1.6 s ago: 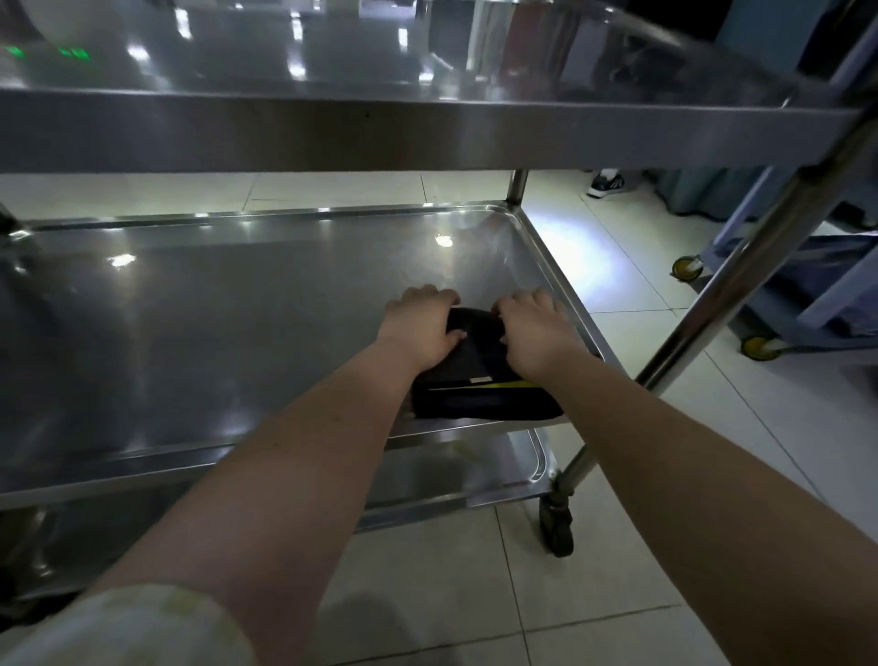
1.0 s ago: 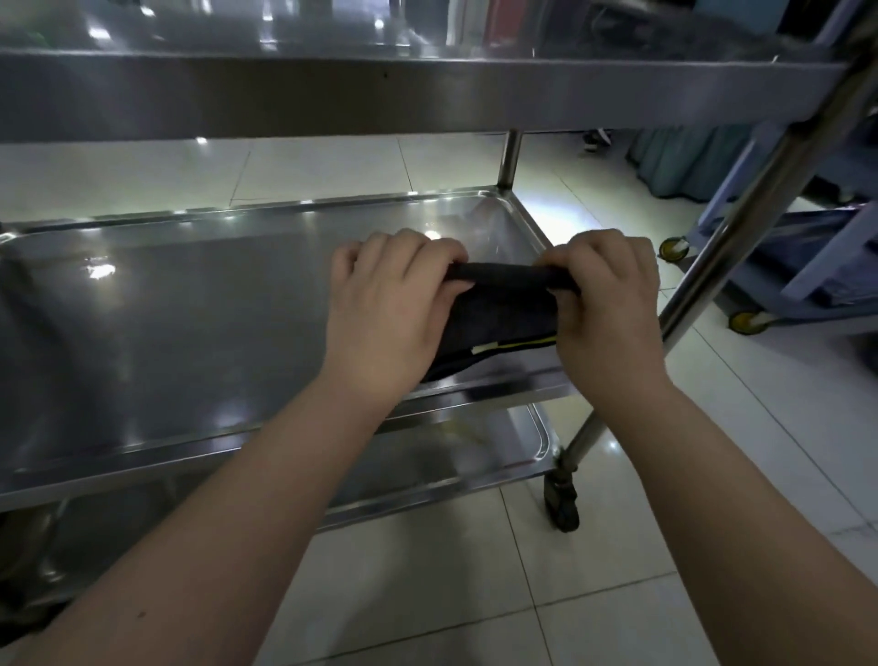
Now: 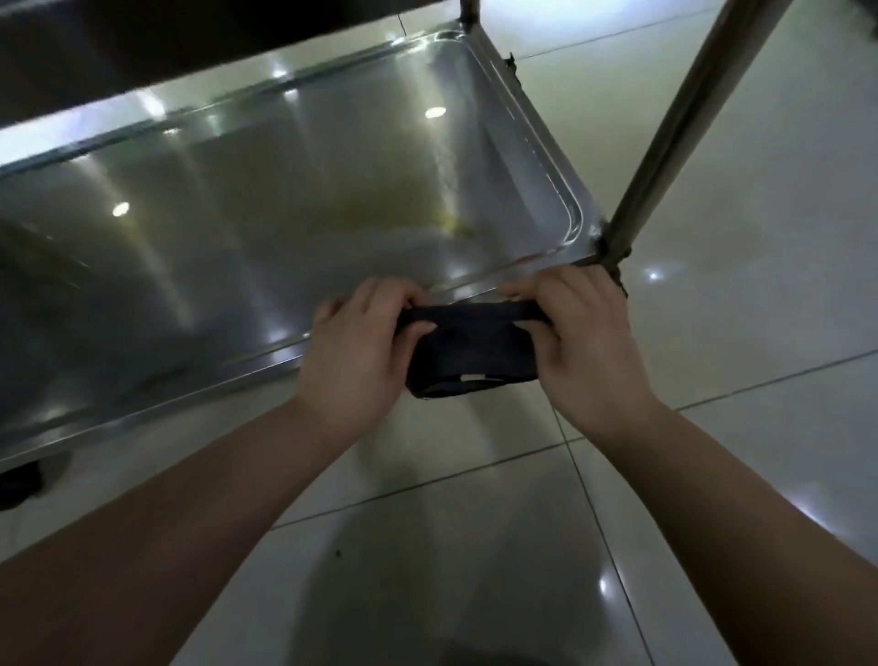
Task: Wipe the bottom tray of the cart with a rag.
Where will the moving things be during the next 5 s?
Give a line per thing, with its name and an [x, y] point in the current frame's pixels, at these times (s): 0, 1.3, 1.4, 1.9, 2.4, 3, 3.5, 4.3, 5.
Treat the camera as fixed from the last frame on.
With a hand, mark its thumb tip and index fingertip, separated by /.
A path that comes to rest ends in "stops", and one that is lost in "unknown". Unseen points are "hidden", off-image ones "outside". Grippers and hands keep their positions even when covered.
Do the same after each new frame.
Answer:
black rag with yellow trim: [473, 346] [431, 162] [429, 158] [476, 234] [492, 231] [449, 137] [489, 222] [399, 269] [352, 193]
left hand: [421, 318]/[417, 304] [360, 242]/[344, 207] [360, 243]/[335, 207] [356, 245]/[335, 209] [356, 247]/[337, 211] [360, 243]/[341, 210] [358, 244]/[338, 209] [297, 260]/[279, 223] [292, 263]/[266, 230]
right hand: [532, 314]/[504, 293] [382, 179]/[395, 132] [380, 173]/[394, 128] [437, 258]/[441, 199] [440, 255]/[447, 197] [394, 153]/[409, 110] [444, 252]/[451, 193] [338, 291]/[352, 229] [294, 210]/[306, 161]

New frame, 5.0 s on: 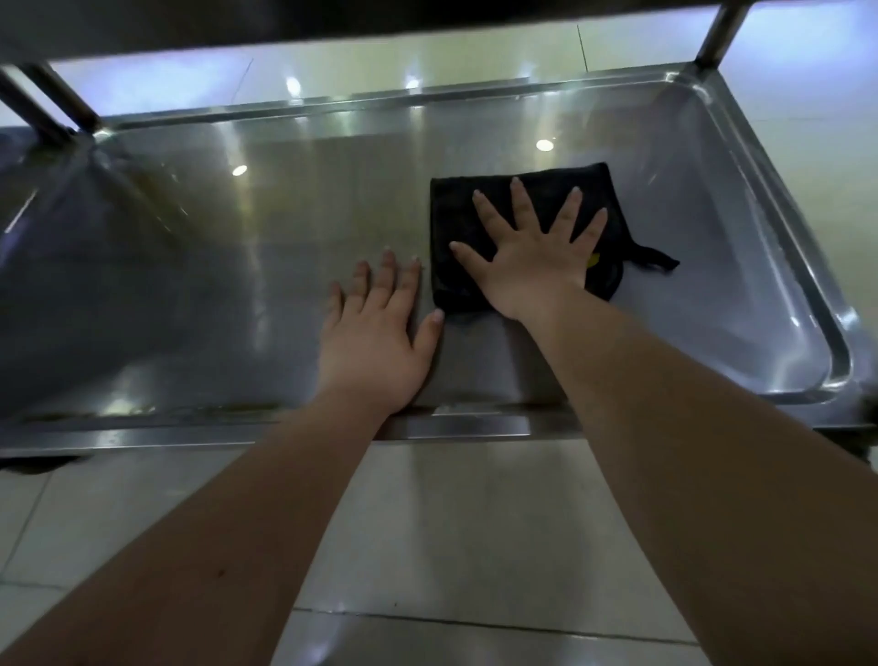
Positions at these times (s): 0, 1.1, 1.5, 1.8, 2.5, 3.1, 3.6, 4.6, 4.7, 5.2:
black rag with yellow trim: [527, 239] [469, 357] [466, 356] [378, 350] [355, 275] [358, 239] [348, 262] [359, 255] [361, 239] [352, 267]
left hand: [436, 309]/[411, 256] [393, 285]/[397, 248] [542, 353]/[504, 283] [435, 342]/[412, 277] [421, 282]/[384, 212] [421, 237]/[406, 182] [416, 264]/[398, 208] [441, 256]/[406, 201] [439, 237]/[407, 184] [429, 275]/[402, 213]
right hand: [453, 242]/[482, 186] [386, 369]/[410, 301] [574, 330]/[590, 280] [540, 337]/[572, 281] [474, 307]/[487, 256] [472, 305]/[487, 253] [472, 303]/[485, 252] [476, 304]/[488, 254] [475, 301]/[490, 250] [481, 298]/[490, 250]

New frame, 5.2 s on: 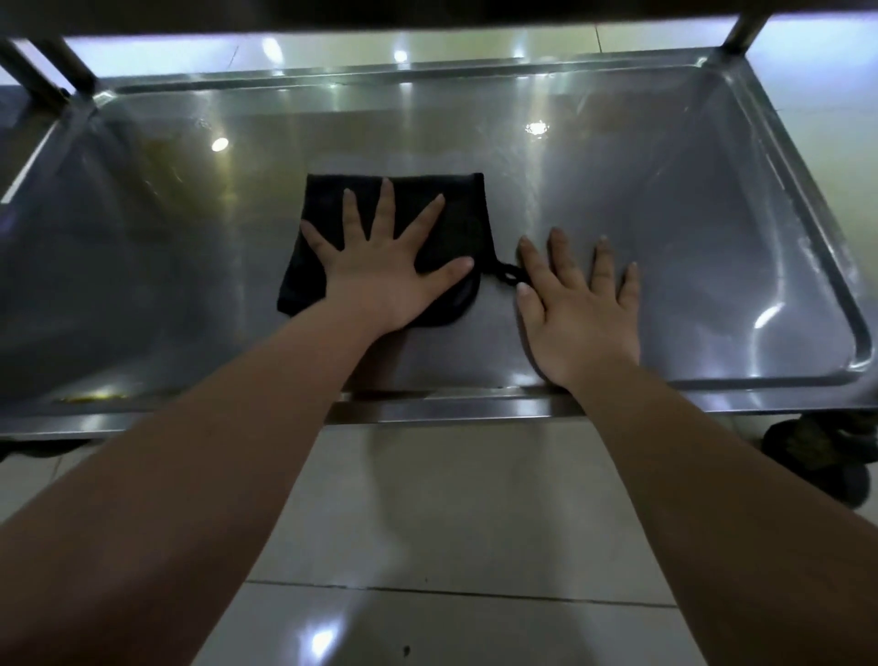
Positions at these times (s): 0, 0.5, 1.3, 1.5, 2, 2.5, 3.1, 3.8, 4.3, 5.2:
black rag with yellow trim: [388, 249] [222, 360] [222, 312] [248, 223] [209, 300] [135, 361] [48, 322] [43, 345] [74, 253] [52, 362]
left hand: [469, 258]/[438, 194] [305, 374]/[276, 293] [301, 317]/[278, 244] [320, 227]/[296, 169] [277, 319]/[274, 247] [211, 381]/[197, 301] [122, 337]/[118, 259] [120, 369]/[113, 290] [150, 261]/[130, 200] [146, 380]/[123, 297]
right hand: [521, 283]/[527, 235] [522, 288]/[526, 238] [368, 279]/[370, 240] [366, 277]/[370, 238] [382, 271]/[383, 232] [337, 276]/[337, 235] [241, 305]/[251, 255] [250, 304]/[261, 256] [247, 304]/[254, 254] [495, 335]/[510, 278]

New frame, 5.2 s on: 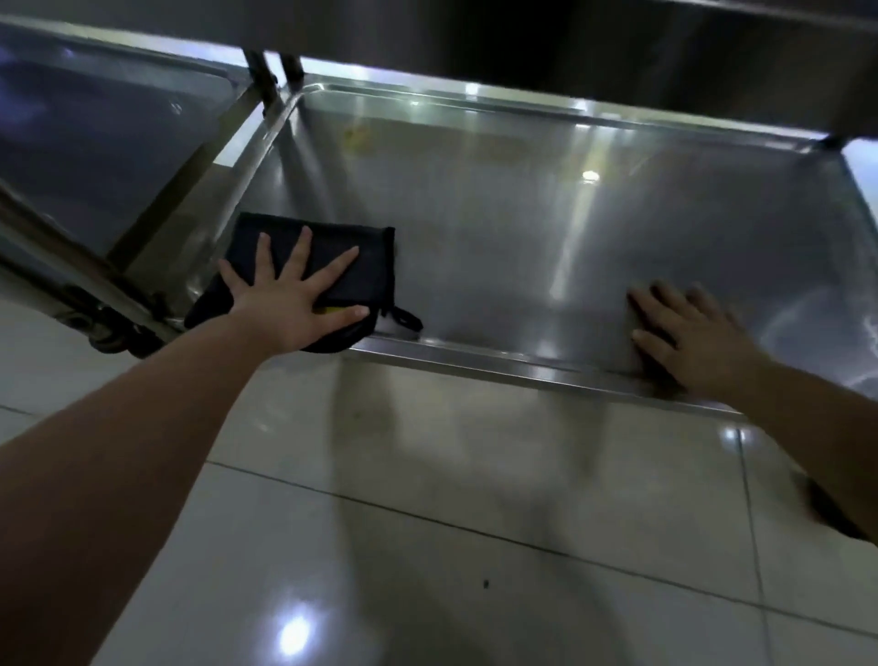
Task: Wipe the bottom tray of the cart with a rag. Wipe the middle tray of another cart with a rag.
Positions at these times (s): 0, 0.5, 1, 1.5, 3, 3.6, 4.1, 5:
black rag with yellow trim: [302, 280] [612, 331] [680, 339] outside [761, 388] hidden hidden hidden
left hand: [366, 307]/[351, 243] [699, 365]/[666, 292] [615, 296]/[601, 249] [606, 316]/[603, 270] [694, 367]/[728, 334] unknown
right hand: [630, 329]/[638, 289] [749, 306]/[743, 290] [664, 300]/[667, 261] [810, 344]/[820, 300] [824, 413]/[810, 370] unknown

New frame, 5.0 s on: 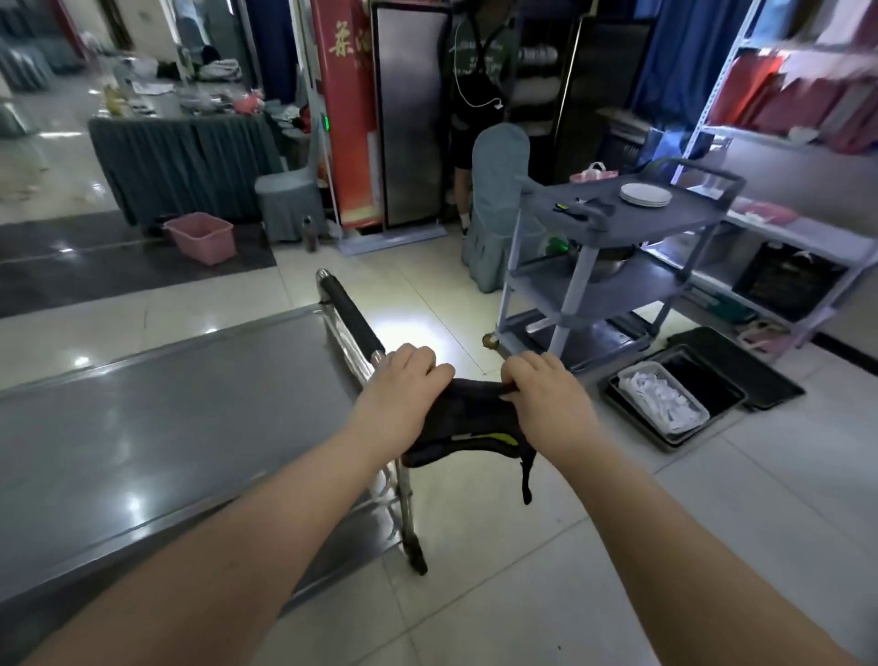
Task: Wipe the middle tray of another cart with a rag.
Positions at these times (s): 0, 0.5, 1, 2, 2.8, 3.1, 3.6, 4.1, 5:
black rag with yellow trim: [469, 419] [571, 308] [499, 205] [320, 160] [168, 165] [158, 197] [98, 258] [110, 315] [155, 382]
left hand: [411, 400]/[432, 384] [514, 299]/[530, 288] [460, 212]/[471, 201] [295, 150]/[296, 149] [162, 166]/[159, 164] [156, 198]/[151, 197] [116, 264]/[107, 263] [139, 310]/[131, 313] [178, 370]/[174, 378]
right hand: [512, 386]/[511, 383] [600, 284]/[596, 277] [516, 193]/[516, 186] [325, 151]/[322, 142] [157, 157]/[157, 150] [132, 189]/[134, 189] [69, 253]/[72, 253] [86, 321]/[88, 319] [129, 392]/[135, 391]

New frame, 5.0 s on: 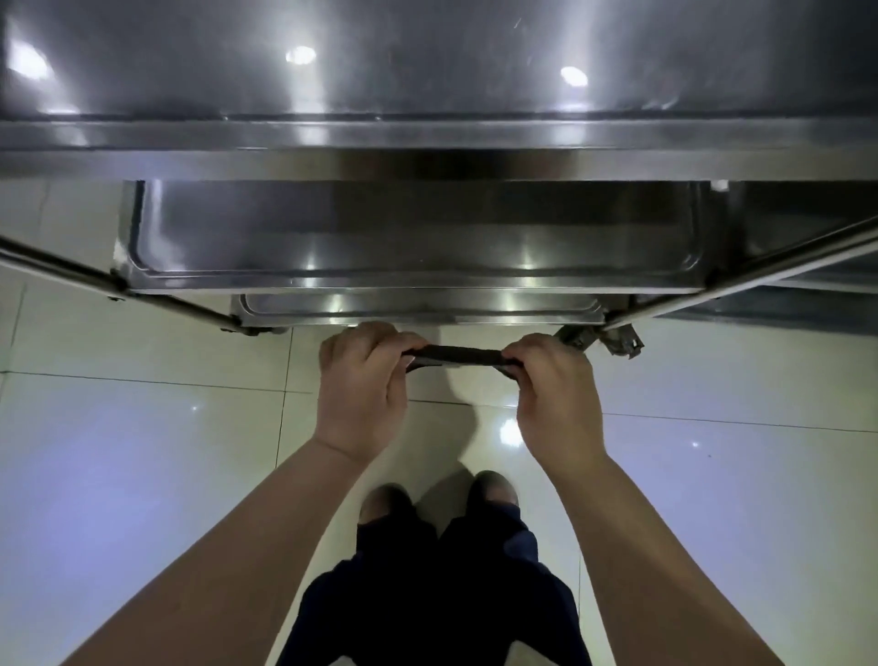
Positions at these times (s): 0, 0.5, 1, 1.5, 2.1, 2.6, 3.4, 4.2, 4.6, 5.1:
black rag with yellow trim: [461, 357] [480, 260] [488, 237] [526, 221] [523, 235] [637, 235] [506, 238] [337, 232] [254, 203] [247, 235]
left hand: [399, 354]/[413, 340] [429, 214]/[433, 198] [419, 198]/[411, 156] [433, 207]/[429, 169] [431, 207]/[433, 175] [433, 208]/[435, 174] [291, 217]/[283, 182] [378, 228]/[356, 180] [297, 192]/[275, 149] [294, 227]/[266, 180]
right hand: [523, 368]/[507, 350] [509, 220]/[526, 186] [455, 212]/[470, 170] [489, 210]/[503, 166] [485, 219]/[504, 177] [599, 219]/[631, 182] [460, 227]/[483, 184] [411, 208]/[414, 178] [394, 217]/[409, 175] [390, 218]/[408, 175]

